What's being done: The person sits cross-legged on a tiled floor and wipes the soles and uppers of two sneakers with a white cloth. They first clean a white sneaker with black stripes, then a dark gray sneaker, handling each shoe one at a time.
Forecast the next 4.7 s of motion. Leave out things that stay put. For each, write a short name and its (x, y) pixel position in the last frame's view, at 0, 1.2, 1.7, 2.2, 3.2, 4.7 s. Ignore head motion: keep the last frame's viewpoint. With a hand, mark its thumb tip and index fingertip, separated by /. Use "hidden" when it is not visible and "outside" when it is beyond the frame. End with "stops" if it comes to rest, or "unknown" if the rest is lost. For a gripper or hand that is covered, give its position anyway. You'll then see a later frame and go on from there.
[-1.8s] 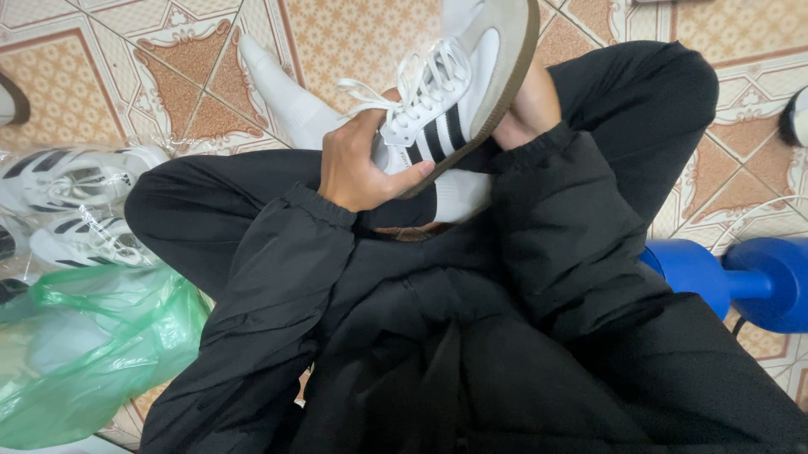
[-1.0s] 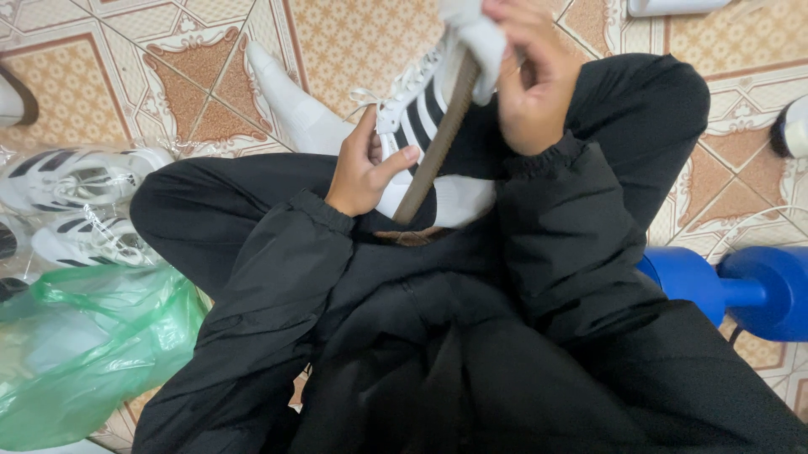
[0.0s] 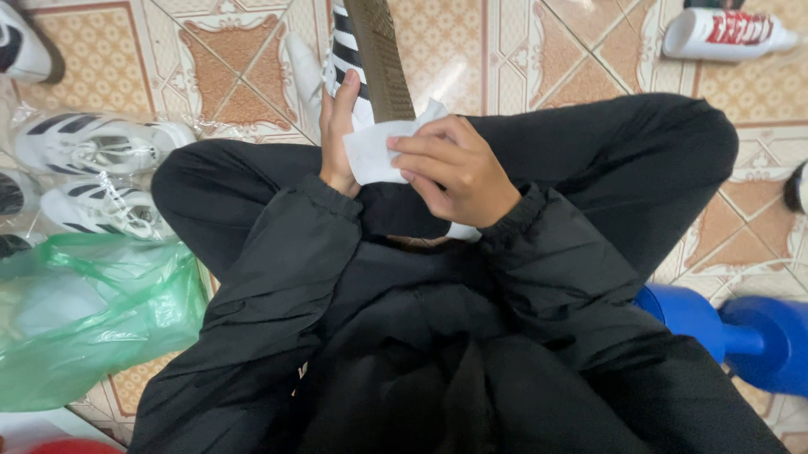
white sneaker with black stripes and gum sole: (366, 57) (353, 75) (373, 85) (432, 102) (404, 101) (391, 114)
white wiping cloth: (381, 148) (408, 147) (433, 145) (491, 108) (449, 111) (452, 108)
left hand: (351, 75)/(359, 68) (317, 87)/(360, 70) (353, 100)/(366, 58) (413, 127)/(411, 76) (398, 117)/(384, 73) (351, 93)/(390, 83)
right hand: (401, 165)/(395, 163) (423, 144)/(421, 115) (432, 132)/(425, 124) (486, 86)/(491, 87) (446, 109)/(437, 90) (464, 93)/(466, 70)

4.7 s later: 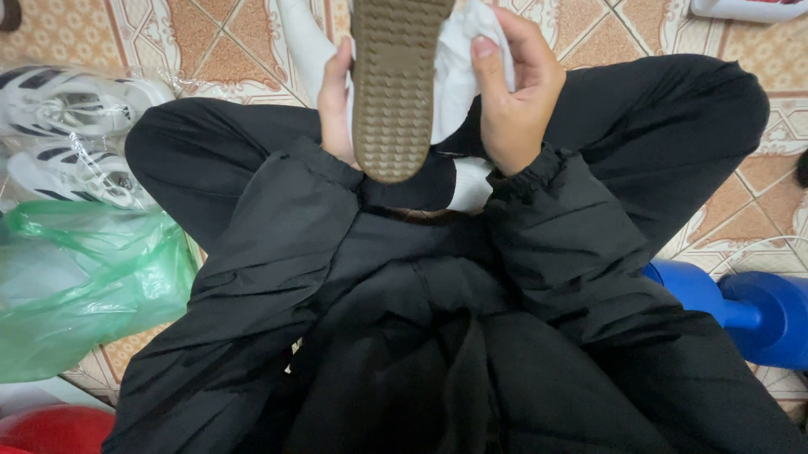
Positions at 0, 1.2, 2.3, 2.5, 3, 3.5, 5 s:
white sneaker with black stripes and gum sole: (394, 69) (464, 79) (436, 79) (418, 56) (468, 94) (447, 93) outside
white wiping cloth: (465, 63) (562, 61) (476, 69) (443, 97) (586, 41) (527, 33) (544, 46)
left hand: (348, 42)/(394, 32) (410, 93)/(450, 78) (427, 86)/(406, 81) (390, 50)/(410, 43) (422, 96)/(451, 89) (424, 96)/(442, 66) (417, 0)/outside
right hand: (479, 45)/(482, 17) (591, 10)/outside (483, 78)/(464, 79) (448, 100)/(436, 92) outside (523, 31)/(518, 14) (573, 19)/outside

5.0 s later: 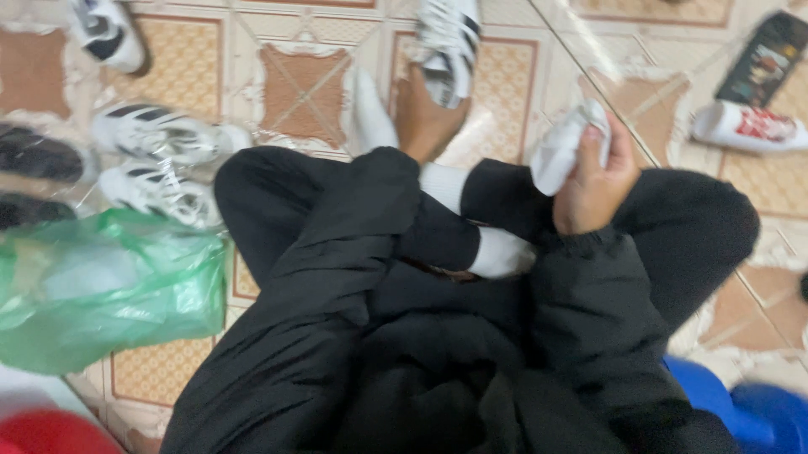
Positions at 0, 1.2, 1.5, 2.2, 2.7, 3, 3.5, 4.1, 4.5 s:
white sneaker with black stripes and gum sole: (447, 40) (439, 82) stops
white sneaker with black stripes and gum sole: (105, 32) outside (151, 14) (441, 224) (407, 198) (399, 189) (402, 189) (404, 193) (406, 197)
white wiping cloth: (566, 145) (528, 137) (518, 147) (550, 170) (500, 157) (492, 159) (460, 179) (424, 215) (390, 253)
left hand: (465, 97)/(422, 58) (156, 29)/(137, 35) (163, 18)/(158, 49) (388, 206)/(378, 226) (360, 211)/(351, 234) (358, 205)/(344, 228) (356, 200)/(352, 224) (356, 203)/(351, 225) (361, 206)/(357, 230)
right hand: (590, 129)/(598, 113) (547, 117)/(551, 110) (542, 126)/(546, 114) (560, 179)/(547, 165) (512, 163)/(499, 149) (503, 167)/(485, 151) (467, 194)/(450, 177) (434, 229)/(412, 211) (399, 266)/(378, 255)

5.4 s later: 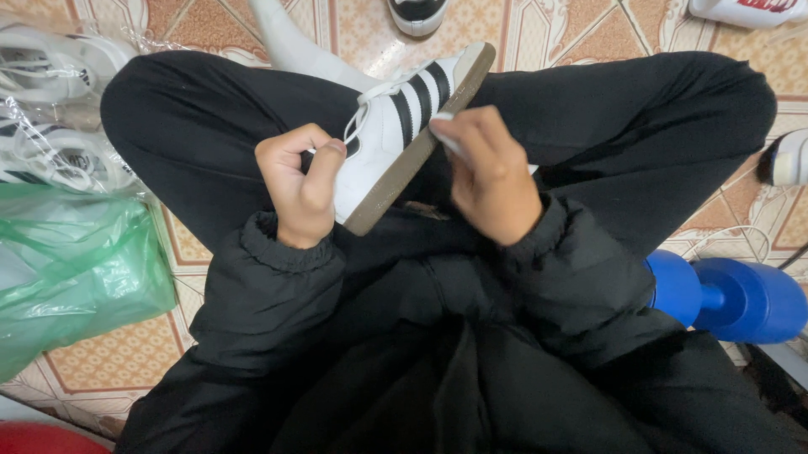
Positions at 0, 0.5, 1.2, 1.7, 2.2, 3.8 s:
white sneaker with black stripes and gum sole: (407, 132) (421, 126) (466, 116) (526, 157) (429, 159) (385, 136)
white wiping cloth: (446, 130) (450, 182) (512, 203) (600, 199) (482, 165) (419, 103)
left hand: (337, 141)/(336, 177) (374, 145)/(373, 181) (478, 149)/(450, 155) (515, 194)/(486, 114) (374, 92)/(409, 74) (375, 57)/(376, 40)
right hand: (456, 139)/(433, 121) (456, 187)/(430, 174) (542, 227)/(504, 200) (616, 239)/(575, 209) (491, 191)/(469, 173) (438, 124)/(408, 114)

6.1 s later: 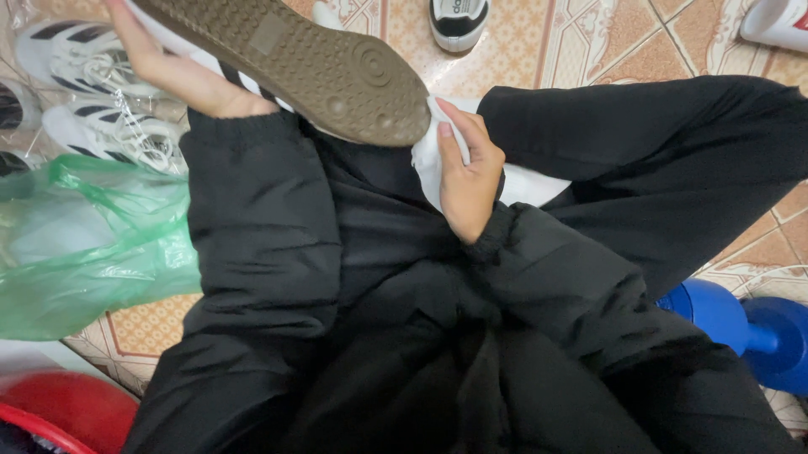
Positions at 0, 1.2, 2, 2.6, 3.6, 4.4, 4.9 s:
white sneaker with black stripes and gum sole: (288, 61) (275, 75) (302, 90) (314, 96) (321, 98) (325, 88) (331, 81)
white wiping cloth: (436, 149) (432, 148) (416, 170) (424, 198) (395, 175) (447, 144) (429, 160)
left hand: (118, 2)/outside (122, 57)/outside (155, 43)/outside (169, 52)/outside (182, 52)/(180, 4) (185, 25)/outside (192, 23)/outside
right hand: (446, 125)/(439, 102) (431, 150)/(413, 128) (414, 176)/(401, 157) (411, 185)/(399, 173) (403, 182)/(379, 163) (453, 146)/(443, 119) (430, 148)/(423, 122)

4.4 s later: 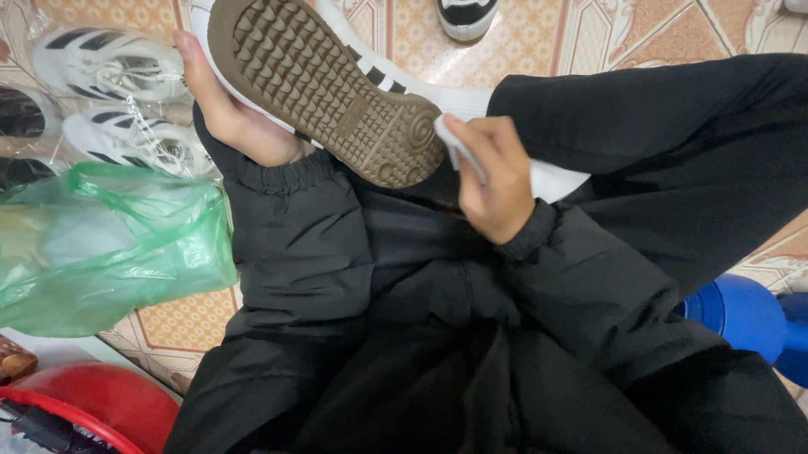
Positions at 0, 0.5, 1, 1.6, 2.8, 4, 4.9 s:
white sneaker with black stripes and gum sole: (326, 96) (332, 88) (334, 89) (329, 90) (336, 93) (296, 103) (336, 105)
white wiping cloth: (457, 144) (440, 160) (461, 155) (442, 141) (466, 139) (264, 30) (411, 40)
left hand: (180, 41)/outside (186, 39)/outside (191, 41)/(244, 11) (193, 42)/outside (192, 42)/outside (188, 52)/(261, 47) (229, 60)/(248, 10)
right hand: (464, 146)/(452, 119) (440, 148)/(432, 121) (470, 145)/(465, 118) (446, 130)/(438, 102) (475, 143)/(465, 112) (273, 89)/(238, 48) (435, 38)/(394, 7)

